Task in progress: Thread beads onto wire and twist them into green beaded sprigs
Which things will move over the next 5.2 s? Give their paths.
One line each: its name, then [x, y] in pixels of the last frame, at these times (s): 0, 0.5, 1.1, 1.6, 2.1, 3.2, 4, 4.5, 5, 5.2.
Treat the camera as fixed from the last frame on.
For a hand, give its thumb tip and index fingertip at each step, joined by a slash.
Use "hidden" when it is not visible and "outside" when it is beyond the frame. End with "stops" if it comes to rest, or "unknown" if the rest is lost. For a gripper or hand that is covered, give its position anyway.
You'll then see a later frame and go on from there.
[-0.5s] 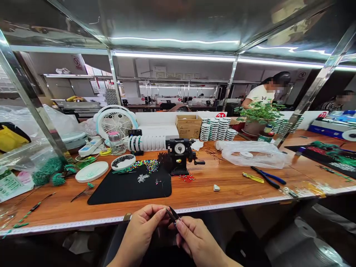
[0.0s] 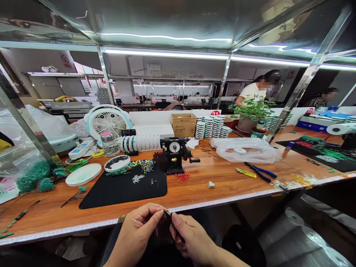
pink and blue thread snips: [168, 217] [223, 166] [235, 178] stops
thin dark beading wire: hidden hidden hidden [166, 195] [167, 193] [166, 188] [163, 203] [157, 206] [158, 203] [161, 205]
left hand: [164, 212]/[169, 217] [172, 202]/[173, 207] [183, 200]/[183, 209] [163, 186]/[165, 190] [160, 162]/[157, 162] [156, 171]/[154, 175] [158, 202]/[158, 206] [158, 204]/[155, 216] [159, 204]/[157, 221] [162, 209]/[161, 227]
right hand: [172, 214]/[173, 241] [211, 178]/[212, 174] [216, 178]/[216, 180] [165, 197]/[165, 200] [170, 192]/[171, 197] [166, 185]/[168, 190] [165, 197]/[166, 204] [159, 209]/[159, 216] [161, 207]/[163, 217] [165, 211]/[165, 223]

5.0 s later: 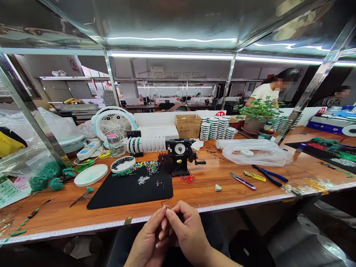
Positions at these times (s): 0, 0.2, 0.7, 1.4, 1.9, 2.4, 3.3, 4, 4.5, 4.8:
thin dark beading wire: [165, 206] [168, 208] [170, 210] [174, 217] [174, 216] [176, 217] [178, 215] [203, 205] stops
small red bead: hidden hidden hidden hidden hidden hidden hidden [182, 176] [183, 171] [186, 167]
left hand: [166, 207]/[164, 225] [170, 212]/[168, 230] [174, 220]/[170, 239] [178, 228]/[175, 243] [179, 232]/[171, 250] [178, 234]/[172, 251] [179, 235]/[170, 251] [182, 175]/[179, 181] [183, 172]/[184, 174] [187, 167]/[185, 167]
right hand: [168, 210]/[170, 220] [173, 215]/[173, 227] [177, 224]/[180, 236] [182, 236]/[185, 248] [179, 244]/[184, 250] [176, 248]/[182, 250] [178, 233]/[179, 235] [201, 218]/[206, 227] [202, 223]/[206, 231] [202, 219]/[206, 228]

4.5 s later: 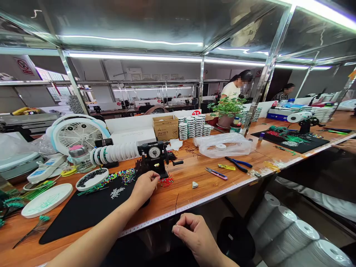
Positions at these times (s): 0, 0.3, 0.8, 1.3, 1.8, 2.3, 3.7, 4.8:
thin dark beading wire: [176, 211] [176, 208] [166, 194] [159, 197] [160, 200] [157, 197] [144, 219] [146, 209]
small red bead: [160, 177] [160, 171] [158, 179] [156, 188] [152, 200] [153, 203] hidden hidden
left hand: [159, 177]/[160, 179] [162, 171]/[161, 172] [157, 200]/[155, 199] [159, 207]/[158, 206] [155, 204]/[157, 207] [152, 206]/[156, 206] [142, 221]/[141, 227] [147, 212]/[148, 214]
right hand: [174, 228]/[179, 235] [174, 224]/[179, 232] [164, 202]/[167, 210] [158, 200]/[158, 207] [160, 197]/[161, 204] [158, 197]/[160, 202] [138, 266]/[140, 266] [149, 208]/[147, 216]

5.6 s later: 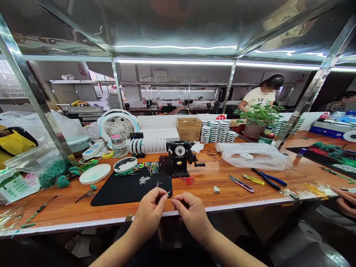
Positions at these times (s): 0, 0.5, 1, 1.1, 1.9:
left hand: [168, 195]/[170, 200] [167, 200]/[176, 197] [167, 191]/[166, 196] [166, 191]/[166, 196] [162, 190]/[161, 195]
right hand: [175, 199]/[172, 205] [173, 185]/[170, 190] [167, 199]/[168, 202] [167, 201]/[167, 205] [164, 201]/[164, 205]

